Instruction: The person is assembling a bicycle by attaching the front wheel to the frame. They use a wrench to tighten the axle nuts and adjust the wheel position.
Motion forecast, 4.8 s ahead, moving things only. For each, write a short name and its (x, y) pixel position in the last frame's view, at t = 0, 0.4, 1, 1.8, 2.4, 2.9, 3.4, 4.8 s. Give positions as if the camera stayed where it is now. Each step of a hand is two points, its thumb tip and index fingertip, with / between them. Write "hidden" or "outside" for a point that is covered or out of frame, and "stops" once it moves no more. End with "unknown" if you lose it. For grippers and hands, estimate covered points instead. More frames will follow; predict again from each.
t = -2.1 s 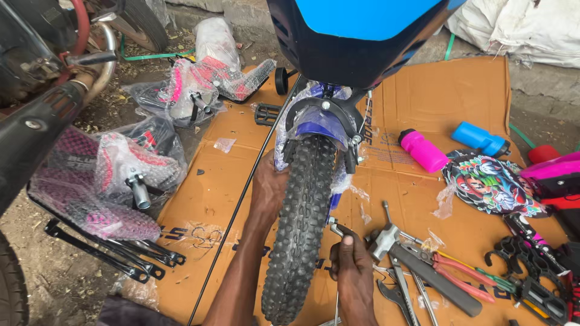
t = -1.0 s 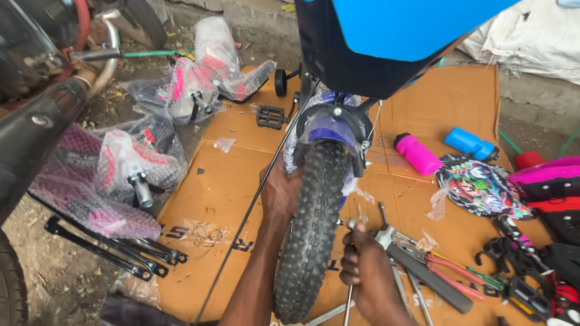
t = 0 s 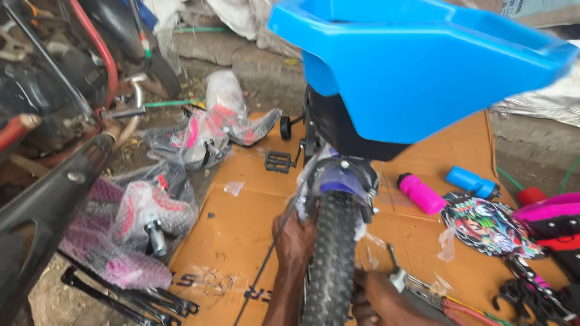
small blue bicycle with front wheel and basket: (337, 195) (337, 188) (347, 181) (350, 185) (349, 184) (347, 185) (351, 191) (348, 194)
long silver offset ring wrench: (355, 325) outside (469, 291) outside (429, 259) (429, 256) (368, 315) (421, 262)
left hand: (316, 198)/(307, 195) (314, 197)/(301, 188) (337, 213)/(326, 213) (340, 196)/(329, 158) (342, 192)/(326, 153) (336, 192)/(326, 151) (333, 197)/(323, 162) (342, 195)/(325, 155)
right hand: (356, 268)/(364, 283) (337, 291)/(354, 284) (432, 252)/(442, 245) (365, 319)/outside (353, 289)/(375, 282) (363, 282)/(377, 276) (362, 298)/(365, 295) (440, 266)/(479, 271)

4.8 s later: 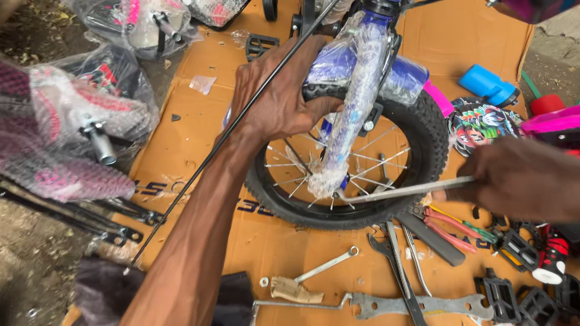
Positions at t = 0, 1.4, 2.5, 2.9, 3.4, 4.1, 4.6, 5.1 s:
small blue bicycle with front wheel and basket: (355, 104) (344, 104) (326, 96) (328, 96) (388, 97) (379, 101) (373, 101) (361, 107)
long silver offset ring wrench: (426, 187) (477, 232) (414, 70) (405, 183) hidden hidden hidden hidden
left hand: (346, 105)/(325, 41) (283, 114)/(289, 105) (301, 37)/(307, 49) (283, 87)/(296, 79) (337, 95)/(343, 96) (318, 90)/(334, 86) (337, 26)/(346, 32) (314, 65)/(323, 56)
right hand: (448, 193)/(492, 200) (427, 208)/(397, 203) (392, 78)/(380, 75) (374, 194)/(383, 181) (391, 189)/(382, 170) (372, 196)/(358, 192) (459, 39)/(416, 40) (417, 117)/(411, 117)

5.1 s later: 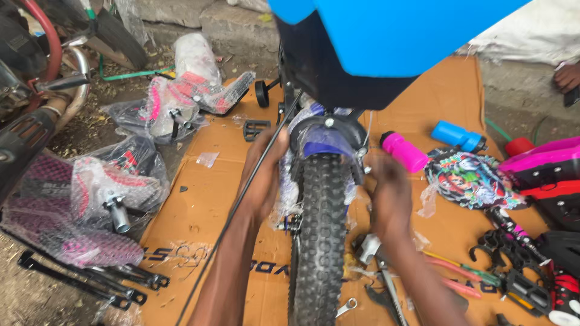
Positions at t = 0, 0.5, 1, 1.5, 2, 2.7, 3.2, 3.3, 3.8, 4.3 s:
small blue bicycle with front wheel and basket: (324, 165) (323, 164) (317, 160) (319, 158) (321, 159) (326, 164) (326, 164) (322, 157) (294, 142) (286, 138)
long silver offset ring wrench: hidden hidden (359, 271) (359, 267) (355, 261) (369, 276) (407, 249) (406, 242) (376, 194) (351, 166)
left hand: (286, 139)/(294, 132) (302, 188)/(290, 176) (290, 189)/(292, 196) (295, 185)/(289, 184) (296, 187)/(288, 194) (297, 183)/(293, 177) (340, 244)/(287, 211) (331, 240)/(286, 194) (254, 205)/(247, 164) (252, 190)/(227, 164)
right hand: (377, 169)/(374, 170) (326, 259)/(330, 249) (352, 259)/(348, 257) (347, 253)/(353, 231) (356, 260)/(347, 261) (363, 276)/(353, 286) (402, 259)/(401, 251) (398, 244)/(402, 241) (359, 207)/(363, 204) (342, 192)/(343, 175)

